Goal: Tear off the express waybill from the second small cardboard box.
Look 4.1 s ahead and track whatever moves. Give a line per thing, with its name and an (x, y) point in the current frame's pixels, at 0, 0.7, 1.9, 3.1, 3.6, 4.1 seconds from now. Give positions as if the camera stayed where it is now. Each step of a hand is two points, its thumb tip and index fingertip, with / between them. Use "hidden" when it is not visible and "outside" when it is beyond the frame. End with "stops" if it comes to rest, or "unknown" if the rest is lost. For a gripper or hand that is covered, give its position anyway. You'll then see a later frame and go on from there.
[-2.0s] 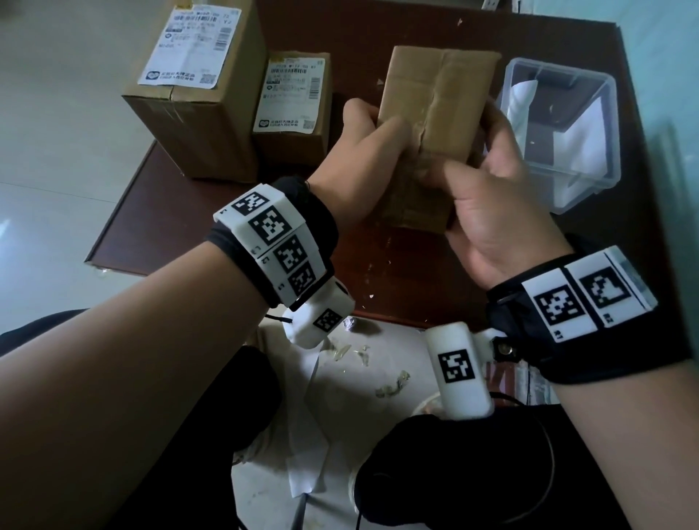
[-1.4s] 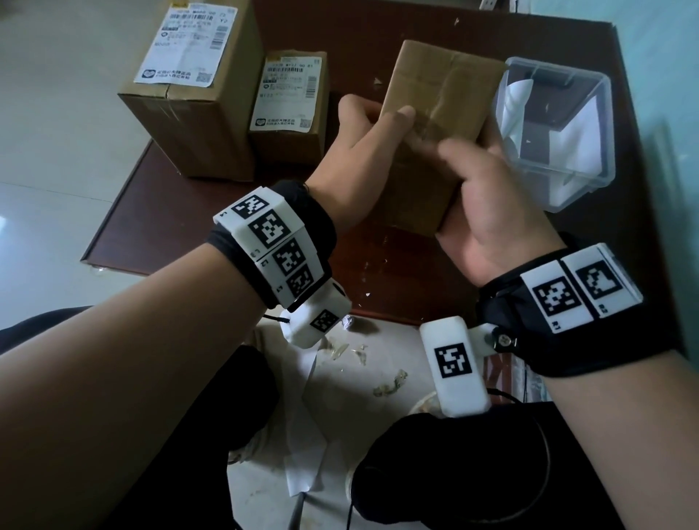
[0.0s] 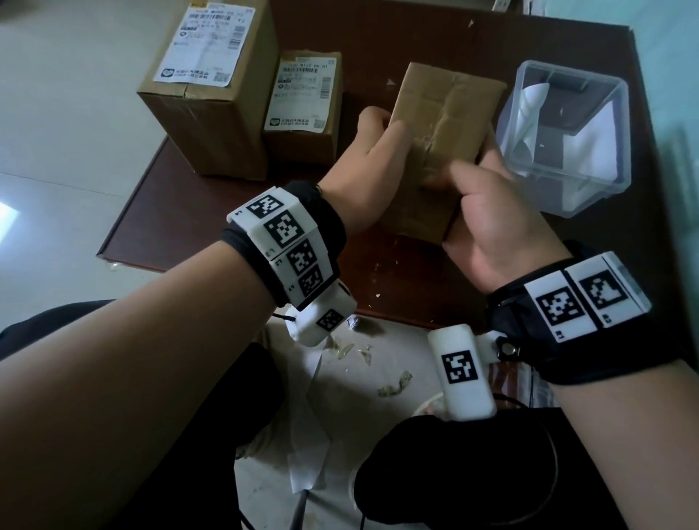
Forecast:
small plain cardboard box: (440, 148) (441, 151) (436, 148) (425, 126) (436, 125) (429, 145)
left hand: (403, 122)/(403, 129) (423, 139)/(401, 132) (416, 142)/(402, 134) (409, 132)/(384, 115) (421, 113)/(408, 114) (400, 133)/(402, 159)
right hand: (427, 166)/(442, 120) (430, 190)/(433, 126) (432, 156)/(450, 133) (417, 154)/(466, 95) (407, 162)/(459, 108) (407, 180)/(449, 130)

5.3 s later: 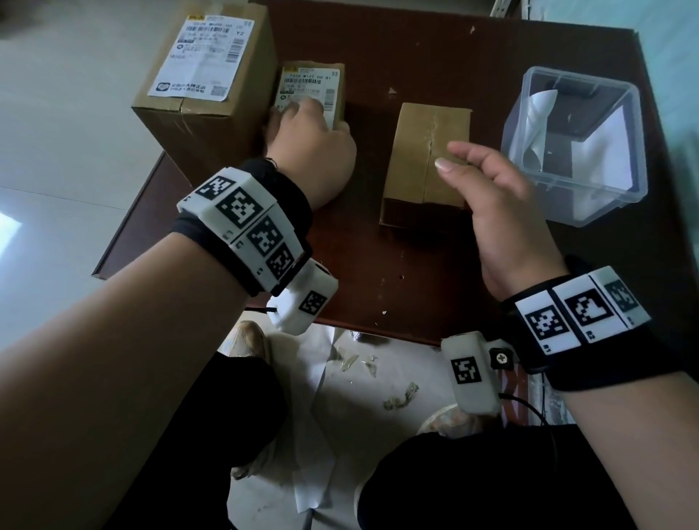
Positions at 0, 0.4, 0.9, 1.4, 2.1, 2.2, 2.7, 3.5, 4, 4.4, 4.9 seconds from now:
small cardboard box with label: (309, 109) (324, 127) (318, 153) (312, 152) (321, 133) (325, 134) (364, 106) (356, 59) (369, 36) (379, 66) (425, 91)
white express waybill: (307, 98) (323, 118) (316, 148) (311, 147) (317, 126) (321, 127) (359, 101) (347, 54) (348, 27) (361, 52) (402, 72)
left hand: (339, 120)/(319, 112) (363, 158)/(336, 147) (346, 182)/(318, 160) (311, 184)/(293, 145) (313, 153)/(313, 163) (309, 150)/(308, 168) (315, 112)/(323, 127) (323, 77)/(317, 71) (379, 71)/(358, 59) (389, 80)/(338, 45) (409, 103)/(394, 84)
right hand: (440, 159)/(441, 143) (437, 158)/(437, 141) (415, 122)/(414, 105) (318, 157)/(313, 132) (308, 154)/(307, 139) (322, 161)/(318, 142) (360, 171)/(354, 141) (397, 127)/(362, 78) (413, 126)/(368, 63) (412, 137)/(428, 70) (438, 126)/(455, 73)

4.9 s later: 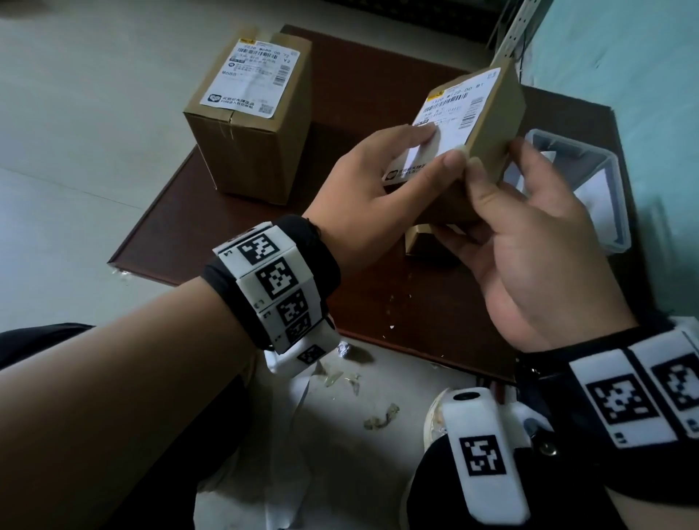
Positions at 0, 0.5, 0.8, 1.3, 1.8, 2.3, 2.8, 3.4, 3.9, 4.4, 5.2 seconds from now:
small cardboard box with label: (464, 140) (480, 147) (479, 145) (478, 146) (477, 154) (481, 163) (478, 165) (473, 170) (473, 167) (471, 169) (468, 173)
white express waybill: (448, 122) (459, 126) (457, 131) (455, 132) (460, 134) (467, 140) (464, 144) (464, 152) (464, 146) (462, 150) (457, 150)
left hand: (449, 147)/(430, 128) (432, 145)/(444, 171) (444, 177)/(440, 151) (433, 160)/(429, 175) (443, 157)/(444, 143) (447, 168)/(450, 154) (444, 179)/(445, 168) (438, 174)/(431, 183) (436, 163)/(423, 174) (437, 161)/(419, 176) (437, 166)/(416, 184)
right hand: (469, 169)/(483, 128) (482, 172)/(508, 130) (481, 179)/(518, 138) (480, 174)/(518, 136) (481, 171)/(512, 139) (490, 169)/(511, 139) (487, 172)/(498, 143) (480, 174)/(482, 150) (462, 173)/(473, 151) (466, 173)/(470, 153) (459, 183)/(476, 154)

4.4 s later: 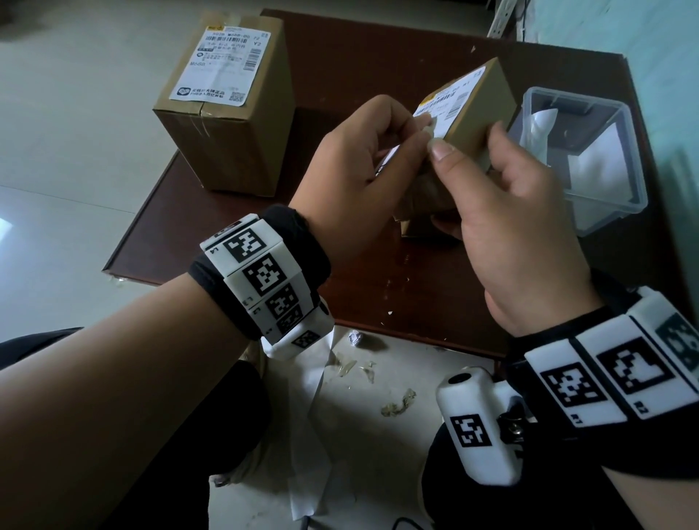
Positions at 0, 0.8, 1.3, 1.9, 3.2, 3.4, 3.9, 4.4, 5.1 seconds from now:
small cardboard box with label: (454, 136) (452, 140) (447, 136) (446, 139) (453, 140) (448, 139) (442, 148) stops
white express waybill: (442, 115) (437, 116) (433, 111) (431, 114) (436, 117) (431, 116) (429, 126) (424, 129) (425, 130)
left hand: (416, 131)/(400, 150) (417, 136)/(397, 158) (412, 129)/(392, 157) (410, 126)/(387, 151) (418, 152)/(414, 143) (421, 152)/(413, 145) (416, 144)/(410, 157) (415, 142)/(404, 160) (414, 142)/(406, 162)
right hand: (447, 139)/(454, 118) (441, 152)/(461, 119) (442, 149)/(451, 116) (440, 155)/(445, 120) (438, 149)/(479, 118) (439, 151)/(485, 110) (428, 163)/(463, 116) (439, 164)/(466, 116) (429, 168)/(481, 115)

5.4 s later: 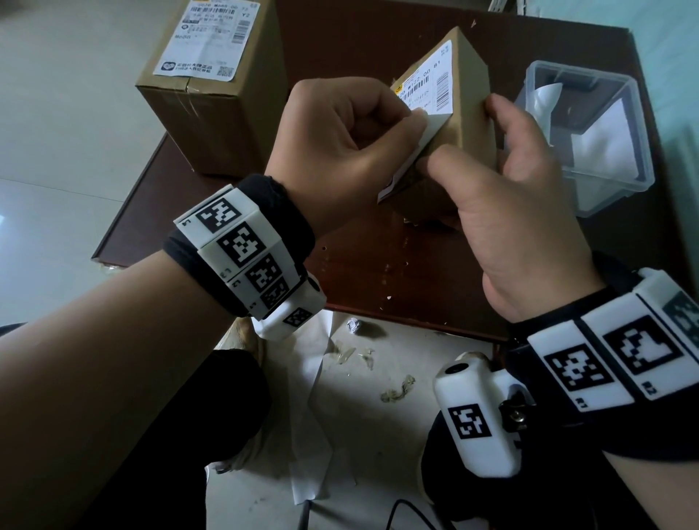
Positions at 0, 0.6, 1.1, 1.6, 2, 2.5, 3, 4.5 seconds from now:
small cardboard box with label: (440, 123) (440, 123) (440, 124) (440, 125) (441, 110) (433, 120) (425, 131) (422, 141)
white express waybill: (425, 102) (426, 101) (426, 103) (425, 104) (412, 85) (410, 97) (408, 107) (404, 113)
left hand: (415, 112)/(406, 135) (411, 114)/(403, 135) (409, 113)/(400, 136) (406, 109)/(397, 134) (403, 81)/(384, 113) (401, 96)/(388, 116) (398, 86)/(403, 80) (384, 93)/(395, 102)
right hand: (427, 146)/(476, 86) (428, 147)/(479, 86) (430, 147)/(480, 87) (431, 142)/(479, 85) (450, 110)/(483, 48) (450, 118)/(467, 63) (447, 139)/(426, 108) (449, 133)/(413, 116)

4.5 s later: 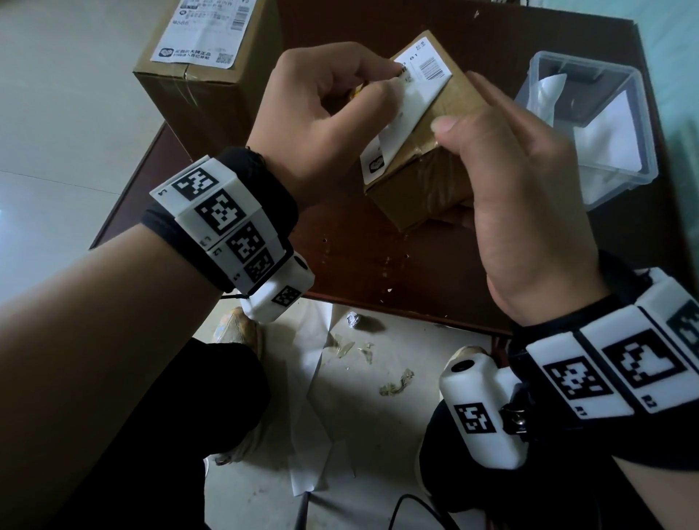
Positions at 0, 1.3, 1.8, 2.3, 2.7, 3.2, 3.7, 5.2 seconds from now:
left hand: (387, 79)/(398, 90) (380, 78)/(396, 84) (377, 80)/(393, 82) (374, 79)/(393, 84) (375, 76)/(394, 87) (372, 79)/(392, 92) (375, 81)/(393, 99) (376, 86)/(358, 126)
right hand: (453, 120)/(416, 103) (450, 120)/(415, 96) (447, 120)/(416, 96) (445, 124)/(412, 115) (448, 122)/(415, 111) (443, 126)/(411, 125) (452, 119)/(417, 107) (447, 123)/(415, 111)

